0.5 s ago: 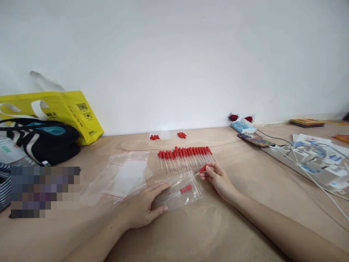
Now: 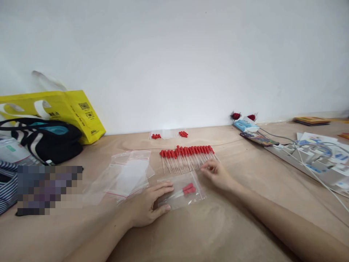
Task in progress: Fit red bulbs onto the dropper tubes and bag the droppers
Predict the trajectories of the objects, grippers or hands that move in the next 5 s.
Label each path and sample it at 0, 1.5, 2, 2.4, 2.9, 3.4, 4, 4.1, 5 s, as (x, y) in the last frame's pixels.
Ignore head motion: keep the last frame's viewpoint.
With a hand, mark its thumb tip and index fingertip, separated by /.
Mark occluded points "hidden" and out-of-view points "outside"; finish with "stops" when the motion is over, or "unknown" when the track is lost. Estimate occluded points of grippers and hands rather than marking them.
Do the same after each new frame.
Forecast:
dropper with red bulb: (214, 154) (215, 162) (202, 172) (186, 184) (184, 187) (184, 187) (184, 187) (184, 187) hidden
dropper with red bulb: hidden (213, 154) (213, 154) (213, 154) (213, 154) (218, 147) (208, 169) (204, 172) (184, 184)
left hand: (168, 208)/(174, 189) (168, 208)/(174, 190) (166, 208)/(172, 183) (167, 207)/(174, 183) (168, 207)/(174, 186) (168, 205)/(176, 194) (168, 206)/(176, 194) (168, 206)/(176, 190) (167, 205)/(174, 181)
right hand: (204, 169)/(201, 170) (214, 159)/(214, 155) (204, 169)/(205, 166) (194, 179)/(195, 171) (206, 163)/(205, 159) (217, 151)/(218, 143) (208, 165)/(212, 164) (206, 168)/(207, 168) (190, 176)/(192, 183)

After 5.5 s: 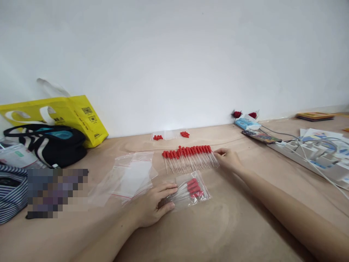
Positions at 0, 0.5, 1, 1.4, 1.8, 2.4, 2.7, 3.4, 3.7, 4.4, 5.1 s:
dropper with red bulb: (212, 154) (210, 154) (217, 156) (216, 167) (207, 170) (193, 180) (187, 184) hidden hidden hidden hidden
right hand: (212, 155)/(211, 157) (208, 154)/(208, 153) (217, 155)/(216, 144) (214, 163)/(218, 157) (211, 165)/(212, 164) (200, 176)/(202, 176) (194, 177)/(193, 180) (200, 184)/(198, 182) (203, 198)/(197, 187) (204, 190)/(198, 188) (193, 176)/(198, 178)

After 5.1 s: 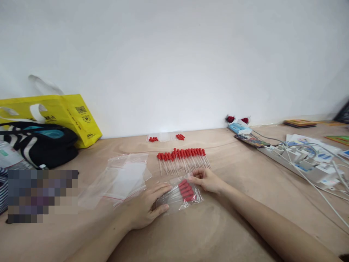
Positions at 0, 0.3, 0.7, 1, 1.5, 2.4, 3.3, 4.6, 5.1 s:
clear zip bag: (181, 194) (183, 191) (218, 152) (216, 156) stops
clear zip bag: hidden (129, 179) (129, 179) (129, 177) (129, 180) (171, 210) (175, 203) (171, 195) (173, 191)
dropper with red bulb: hidden hidden hidden (206, 157) (206, 157) (206, 157) (206, 157) (201, 176) (192, 180)
left hand: (167, 207)/(172, 187) (166, 207)/(172, 187) (140, 177)/(138, 173) (136, 179)/(130, 175) (129, 174)/(130, 174) (169, 219)/(178, 197) (182, 226)/(189, 201) (174, 209)/(179, 191) (175, 206)/(179, 184)
right hand: (188, 178)/(192, 180) (188, 177)/(194, 180) (227, 148)/(227, 151) (223, 155)/(222, 154) (218, 158)/(222, 154) (205, 169)/(204, 171) (202, 149)/(202, 150) (209, 163)/(209, 164) (199, 172)/(200, 173)

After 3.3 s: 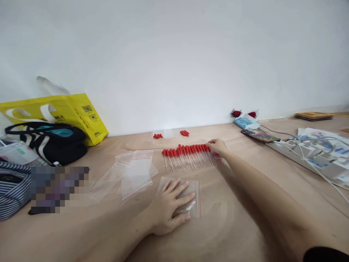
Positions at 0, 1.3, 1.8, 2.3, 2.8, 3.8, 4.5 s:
clear zip bag: (181, 198) (177, 191) (179, 187) (181, 187) (185, 188) stops
dropper with red bulb: (211, 153) (206, 172) (198, 176) (193, 181) (184, 193) stops
dropper with red bulb: hidden (211, 155) (211, 155) (211, 155) (211, 155) (214, 151) (208, 168)
left hand: (189, 220)/(195, 196) (180, 204)/(185, 186) (182, 201)/(184, 179) (183, 195)/(187, 182) (184, 198)/(188, 182) (174, 198)/(183, 187) (176, 199)/(183, 184)
right hand: (207, 145)/(207, 146) (215, 159)/(214, 159) (205, 168)/(206, 168) (200, 176)/(201, 177) (190, 189)/(191, 188) (213, 144)/(212, 143) (215, 157)/(218, 157)

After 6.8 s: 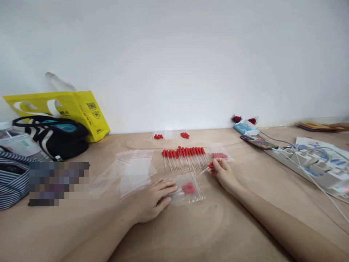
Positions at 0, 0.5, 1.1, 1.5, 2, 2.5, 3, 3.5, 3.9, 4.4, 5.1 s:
clear zip bag: (184, 190) (183, 189) (185, 192) (185, 192) (185, 192) (185, 192) (185, 192) (185, 192) (185, 192) (185, 192) (189, 196)
dropper with red bulb: (206, 170) (188, 182) (181, 184) (181, 184) (181, 184) (181, 184) (181, 184) (181, 184) hidden hidden hidden
dropper with red bulb: hidden hidden hidden hidden hidden (185, 149) (183, 155) (202, 158) (213, 173) (220, 172) (207, 177)
left hand: (169, 199)/(180, 189) (170, 200)/(179, 183) (170, 200)/(180, 189) (170, 202)/(180, 190) (171, 201)/(180, 188) (171, 201)/(180, 188) (171, 202)/(179, 188) (172, 206)/(183, 192) stops
right hand: (213, 159)/(214, 163) (192, 179)/(193, 179) (204, 158)/(203, 161) (180, 147)/(181, 147) (177, 147)/(179, 146) (177, 150)/(182, 151) (179, 154)/(181, 157) (203, 145)/(204, 148) (220, 161)/(222, 163) (227, 163)/(229, 164) (214, 169)/(216, 171)

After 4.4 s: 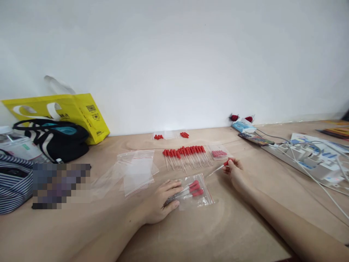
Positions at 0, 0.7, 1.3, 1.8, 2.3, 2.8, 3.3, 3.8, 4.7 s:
dropper with red bulb: (220, 167) (208, 173) (195, 181) (188, 184) (189, 185) hidden hidden hidden hidden
dropper with red bulb: hidden (205, 153) (205, 153) (205, 153) (205, 153) (205, 152) (215, 160) (206, 170) (188, 183)
left hand: (177, 203)/(186, 191) (178, 203)/(186, 189) (179, 202)/(186, 185) (179, 202)/(185, 185) (178, 202)/(185, 187) (178, 203)/(185, 189) (178, 203)/(184, 189) (178, 202)/(182, 184) (179, 202)/(183, 184)
right hand: (226, 159)/(228, 160) (214, 165)/(216, 167) (203, 176)/(206, 177) (196, 175)/(196, 181) (206, 162)/(207, 165) (200, 148)/(201, 147) (219, 148)/(220, 148) (213, 162)/(215, 163) (195, 176)/(197, 180)

